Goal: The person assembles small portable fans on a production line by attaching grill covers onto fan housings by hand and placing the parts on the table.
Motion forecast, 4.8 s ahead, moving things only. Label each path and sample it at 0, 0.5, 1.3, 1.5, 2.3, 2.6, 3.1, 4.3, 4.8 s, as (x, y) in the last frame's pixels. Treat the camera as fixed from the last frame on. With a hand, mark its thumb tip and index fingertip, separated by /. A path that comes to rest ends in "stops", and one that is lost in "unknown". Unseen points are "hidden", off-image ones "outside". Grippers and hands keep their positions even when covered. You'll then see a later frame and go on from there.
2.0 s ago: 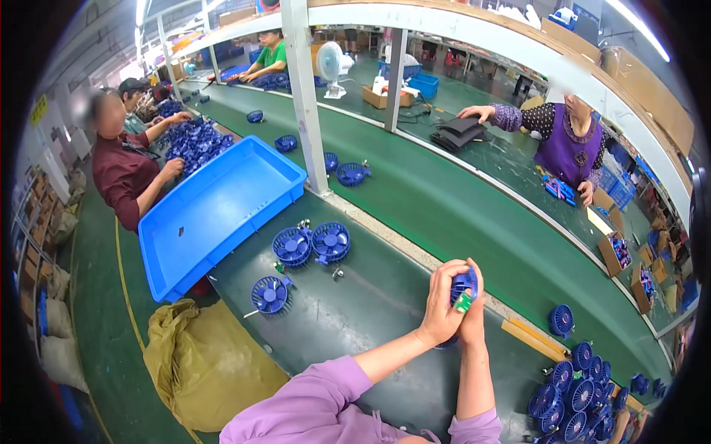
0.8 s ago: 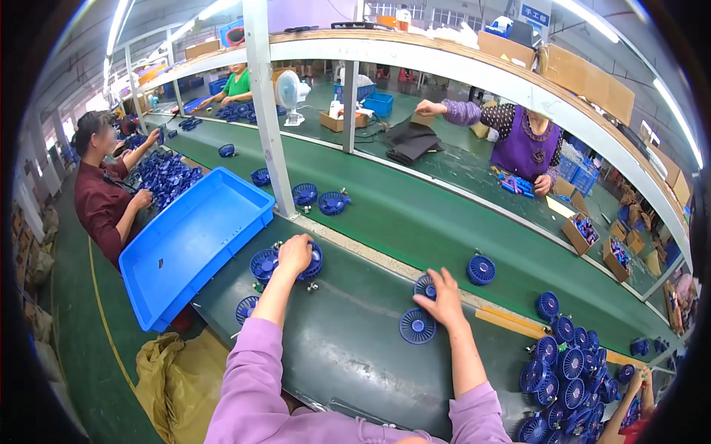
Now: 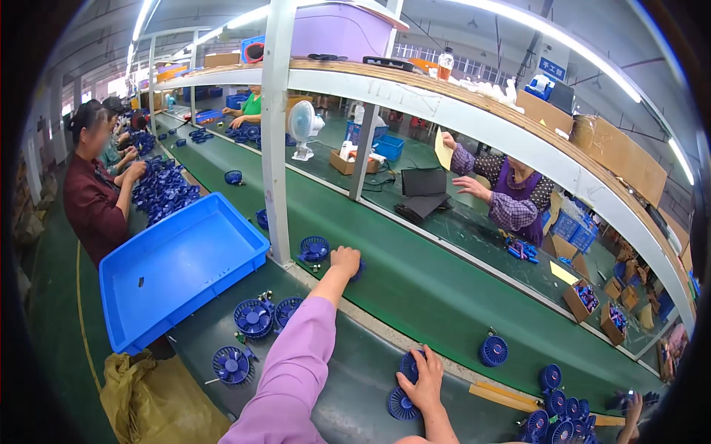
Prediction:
blue fan housing: (353, 269) (367, 320) (366, 381) (393, 379) (483, 356) stops
blue fan housing: (314, 249) (314, 249) (314, 249) (314, 249) (314, 249) (356, 292) (385, 349) (451, 321) (479, 346)
round blue grill cover: (413, 365) (441, 361) (381, 370) (401, 370) (484, 355) stops
round blue grill cover: (404, 403) (404, 403) (404, 403) (404, 403) (404, 403) (404, 402) (413, 341) (453, 319) (481, 344)
blue fan housing: (263, 219) (263, 219) (263, 219) (263, 219) (263, 219) (263, 219) (263, 219) (263, 219) (324, 262)
left hand: (352, 258)/(353, 256) (366, 279)/(360, 276) (372, 322)/(387, 321) (407, 350)/(399, 330) (351, 265)/(355, 247) (361, 274)/(359, 266) (379, 316)/(387, 317) (351, 279)/(341, 269) (316, 258)/(308, 253)
right hand: (397, 376)/(412, 352) (462, 342)/(445, 333) (379, 358)/(396, 322) (416, 339)/(388, 328) (413, 396)/(431, 365) (392, 417)/(400, 391) (412, 339)/(421, 323) (429, 336)/(447, 318) (409, 352)/(410, 344)

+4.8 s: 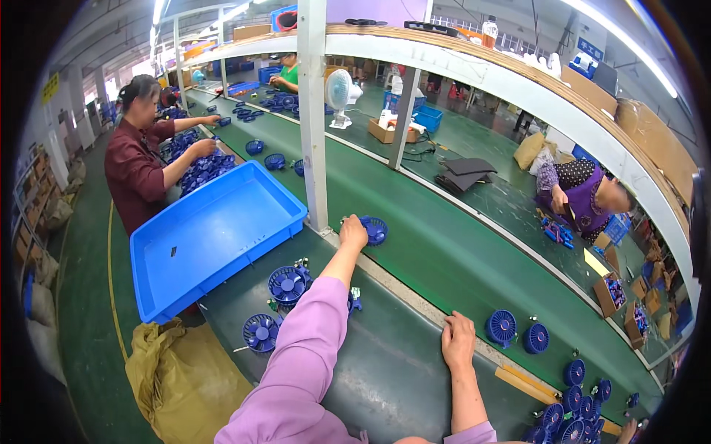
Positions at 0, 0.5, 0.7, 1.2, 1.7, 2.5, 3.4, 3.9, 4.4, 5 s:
blue fan housing: (372, 231) (308, 253) (294, 271) (289, 287) stops
blue fan housing: (261, 332) (261, 332) (261, 332) (260, 315) (296, 264) (291, 269) (276, 273) (284, 281) stops
blue fan housing: (345, 302) (345, 302) (345, 302) (345, 302) (345, 302) (343, 303) (328, 269) stops
left hand: (362, 228)/(355, 222) (294, 238)/(292, 235) (278, 257)/(276, 251) (275, 322)/(251, 282) (307, 270)/(298, 232) (338, 320)/(353, 279) (332, 260)/(309, 240) (322, 261)/(306, 246) (381, 339)/(405, 325) unknown

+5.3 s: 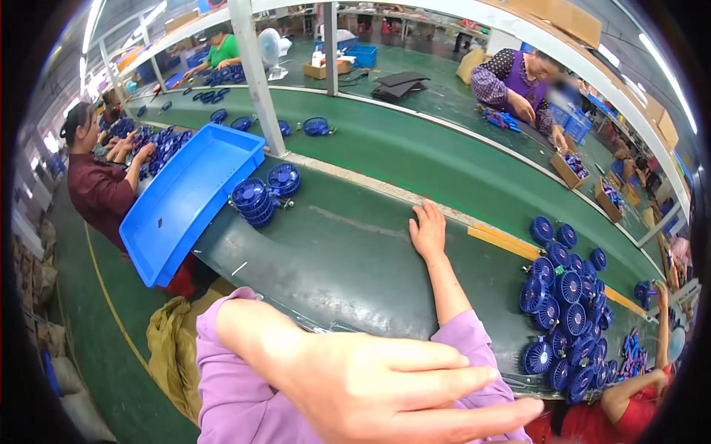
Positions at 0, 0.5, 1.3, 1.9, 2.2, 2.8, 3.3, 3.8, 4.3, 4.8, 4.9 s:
left hand: (473, 433)/(524, 393) (401, 350)/(419, 345) (401, 357)/(428, 358) (384, 353)/(410, 358) (415, 295)/(435, 266) (414, 261)/(420, 245) (413, 266)/(416, 253) (414, 262)/(416, 262) (415, 265)/(420, 264) (424, 274)/(431, 271) (424, 270)/(432, 266)
right hand: (408, 221)/(412, 206) (408, 222)/(411, 209) (408, 226)/(411, 212) (409, 227)/(413, 213) (393, 223)/(398, 210) (392, 221)/(397, 212) (396, 224)/(401, 211) (398, 226)/(404, 211) (400, 226)/(405, 211) (419, 210)/(416, 197) (438, 207)/(424, 189)

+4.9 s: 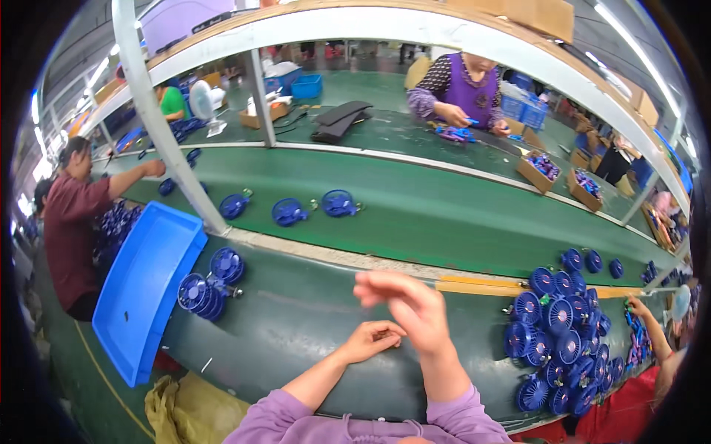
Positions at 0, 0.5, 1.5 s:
right hand: (389, 303)/(369, 283) (540, 331)/(529, 323) (506, 357)/(480, 314)

